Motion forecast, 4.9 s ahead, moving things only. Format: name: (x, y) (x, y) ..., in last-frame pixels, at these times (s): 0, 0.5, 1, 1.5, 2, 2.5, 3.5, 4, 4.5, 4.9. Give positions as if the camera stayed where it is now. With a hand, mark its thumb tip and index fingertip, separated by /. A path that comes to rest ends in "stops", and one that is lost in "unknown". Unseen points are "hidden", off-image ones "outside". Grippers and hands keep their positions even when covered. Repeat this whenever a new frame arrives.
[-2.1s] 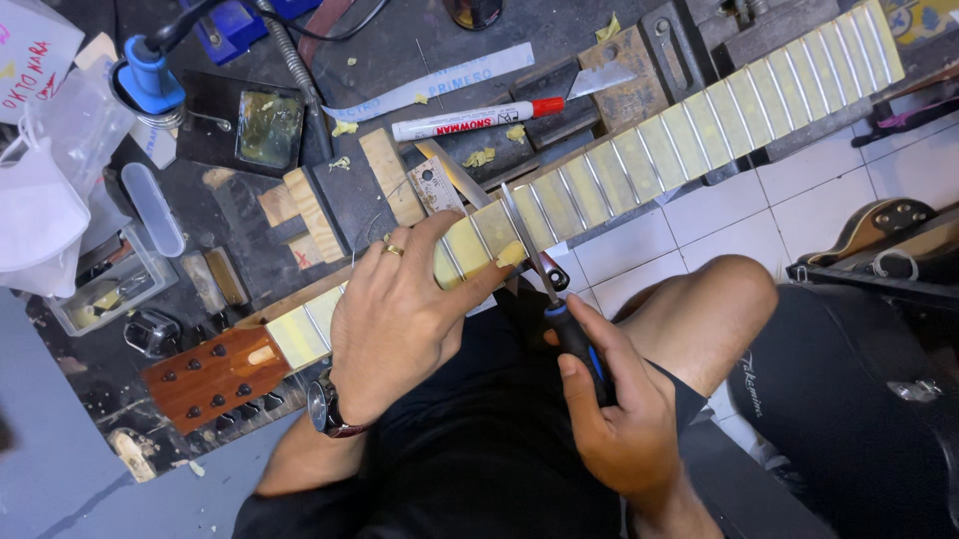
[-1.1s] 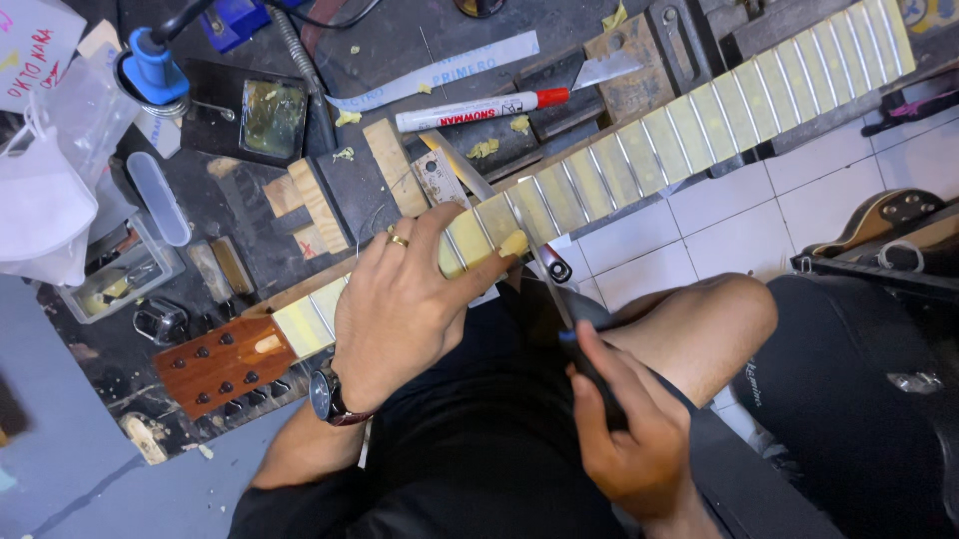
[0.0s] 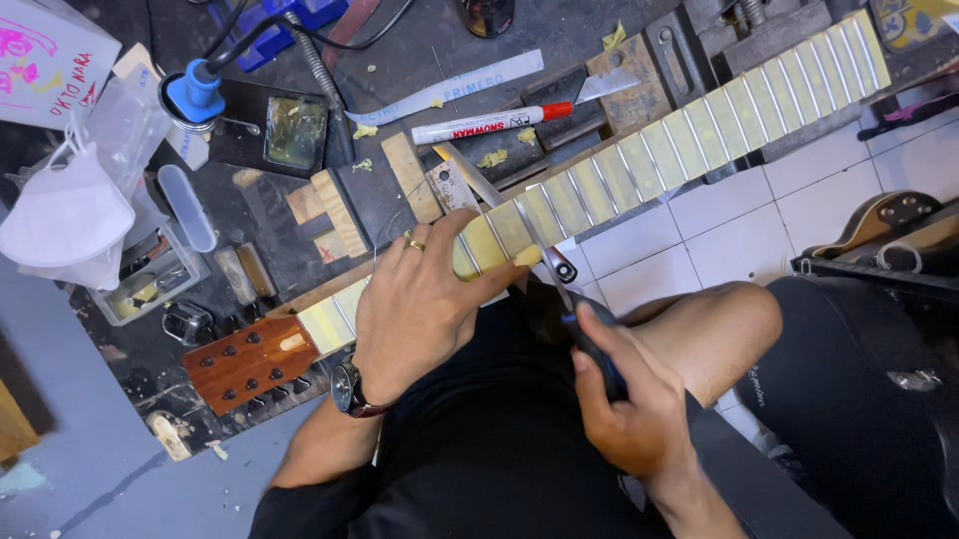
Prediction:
metal file with black and blue handle: (566, 311) (571, 322) (544, 257) (548, 258) (569, 316) (544, 251) (568, 311) (581, 333) (569, 290) (583, 338)
right hand: (585, 350)/(585, 309) (588, 361)/(592, 320) (566, 319)/(565, 270) (565, 310)/(565, 256) (582, 349)/(581, 312) (563, 310)/(561, 262) (585, 357)/(592, 310) (589, 363)/(588, 317) (592, 341)/(588, 291) (594, 377)/(597, 343)

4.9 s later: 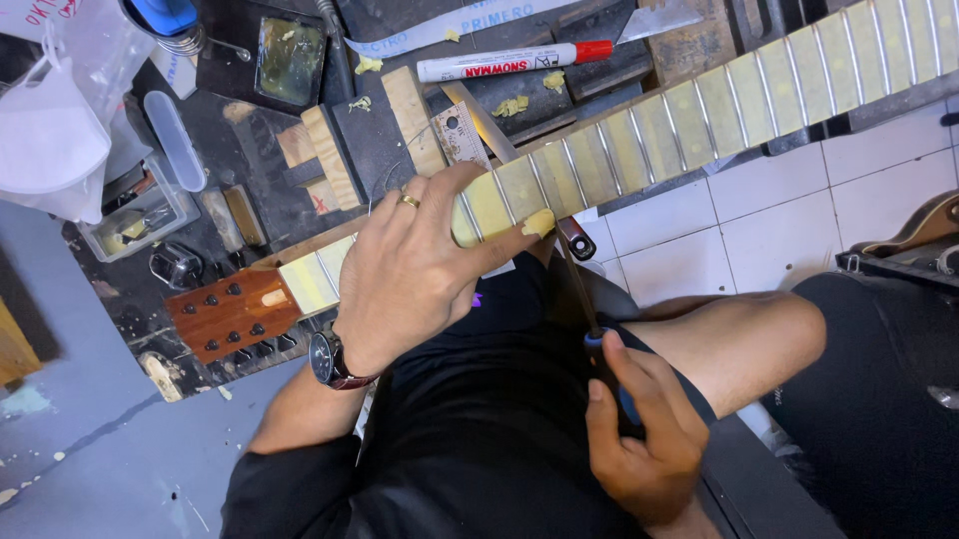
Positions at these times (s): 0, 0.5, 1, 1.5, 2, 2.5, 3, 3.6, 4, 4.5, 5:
metal file with black and blue handle: (590, 326) (568, 265) (568, 254) (558, 227) (560, 228) (573, 255) (575, 261) (573, 265) (574, 280) (550, 215) (557, 223)
left hand: (469, 226)/(529, 225) (475, 233)/(536, 226) (459, 234)/(535, 224) (469, 234)/(530, 220) (473, 226)/(531, 212) (476, 233)/(530, 215) (473, 236)/(528, 215) (491, 237)/(530, 220) (469, 229)/(525, 224) (482, 229)/(526, 220) (476, 222)/(527, 220)
right hand: (598, 371)/(606, 334) (581, 327)/(584, 284) (588, 325)/(597, 269) (578, 303)/(586, 240) (577, 290)/(583, 225) (588, 318)/(597, 257) (586, 319)/(594, 262) (587, 327)/(594, 269) (589, 326)/(590, 281) (571, 281)/(571, 227) (580, 292)/(584, 230)

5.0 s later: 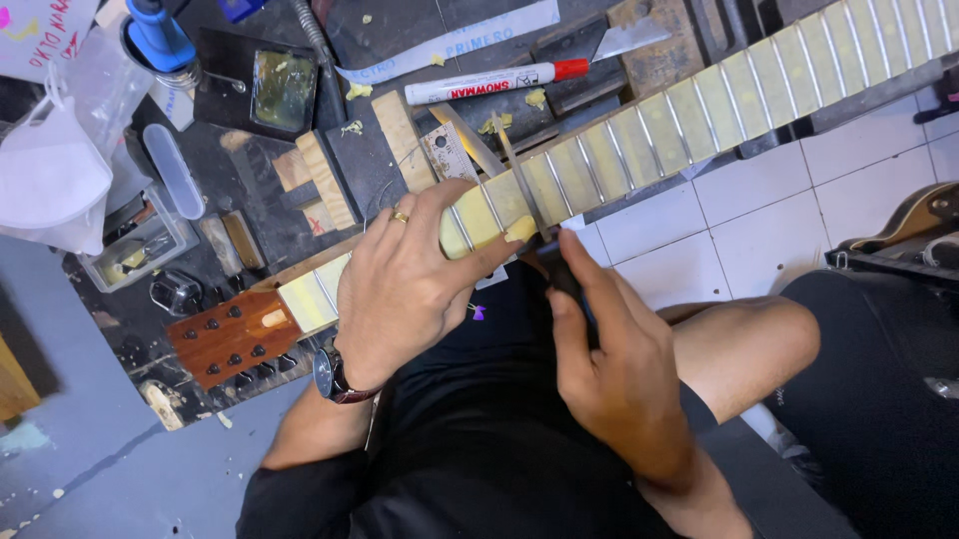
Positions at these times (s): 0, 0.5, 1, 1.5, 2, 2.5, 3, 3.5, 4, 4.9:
metal file with black and blue handle: (544, 237) (568, 295) (584, 285) (572, 330) (549, 269) (535, 245) (569, 314) (566, 305) (536, 230) (572, 318)
left hand: (467, 240)/(515, 235) (476, 242)/(517, 241) (486, 247)/(508, 244) (445, 256)/(519, 228) (465, 248)/(517, 237) (462, 245)/(514, 225) (454, 254)/(511, 229) (447, 248)/(506, 228) (459, 265)/(513, 226) (481, 245)/(505, 242)
right hand: (570, 302)/(570, 243) (586, 345)/(586, 289) (600, 345)/(606, 284) (584, 375)/(582, 341) (566, 334)/(575, 291) (552, 304)/(558, 249) (572, 367)/(568, 322) (576, 367)/(565, 310) (546, 300)/(555, 249) (581, 369)/(590, 335)

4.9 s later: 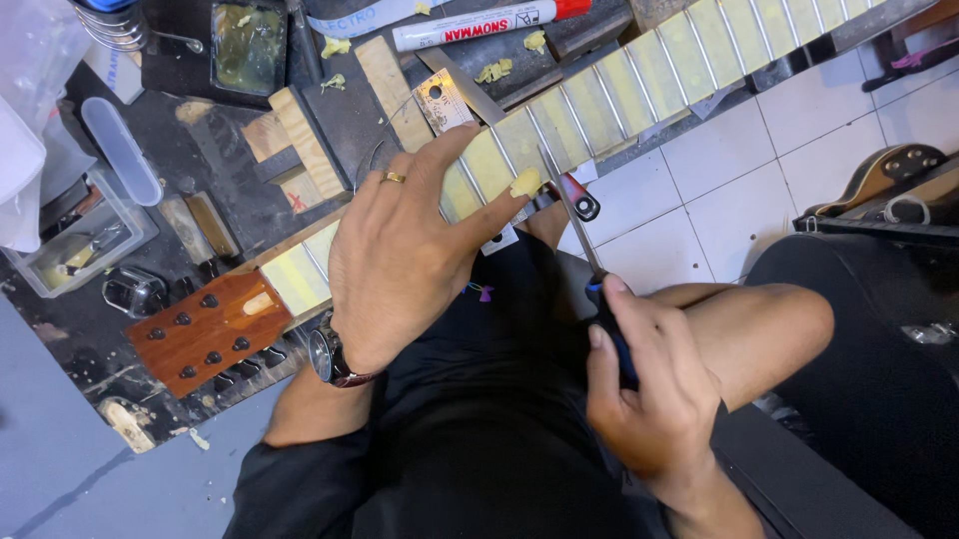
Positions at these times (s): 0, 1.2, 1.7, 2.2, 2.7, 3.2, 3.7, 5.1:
metal file with black and blue handle: (593, 269) (574, 226) (593, 277) (578, 228) (586, 267) (584, 269) (590, 278) (591, 272)
left hand: (486, 199)/(515, 192) (460, 197)/(529, 178) (458, 198)/(528, 182) (461, 196)/(528, 179) (488, 196)/(525, 187) (448, 205)/(528, 175) (444, 192)/(535, 179) (462, 186)/(524, 180)
right hand: (608, 325)/(616, 285) (589, 281)/(589, 246) (612, 316)/(601, 292) (590, 286)/(590, 241) (597, 313)/(600, 274) (592, 320)/(597, 277) (598, 324)/(602, 298) (607, 326)/(612, 287)

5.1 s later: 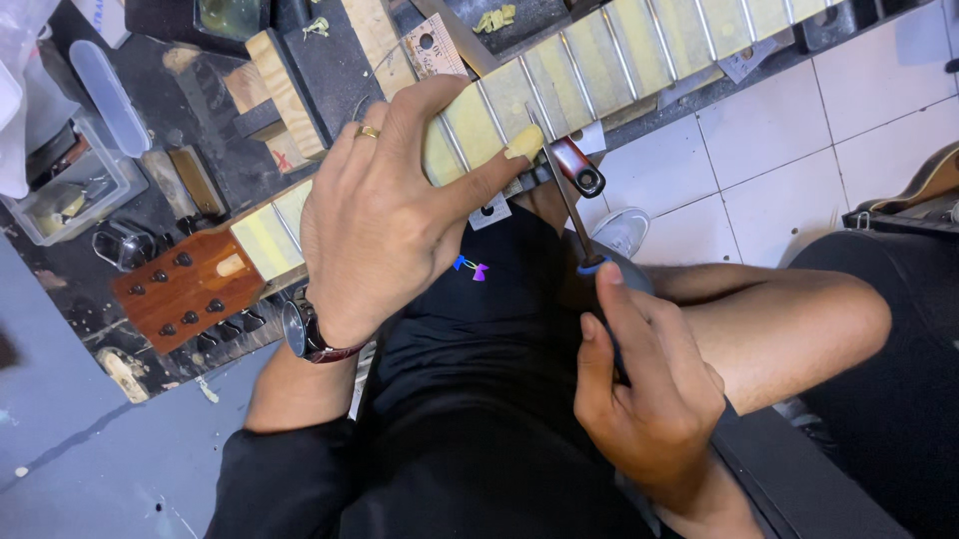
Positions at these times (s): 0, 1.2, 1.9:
metal file with black and blue handle: (586, 255) (554, 170) (588, 257)
left hand: (446, 148)/(518, 144) (434, 176)/(519, 144) (450, 168)/(506, 135)
right hand: (599, 316)/(608, 272) (572, 265)/(564, 209) (595, 311)/(588, 260)

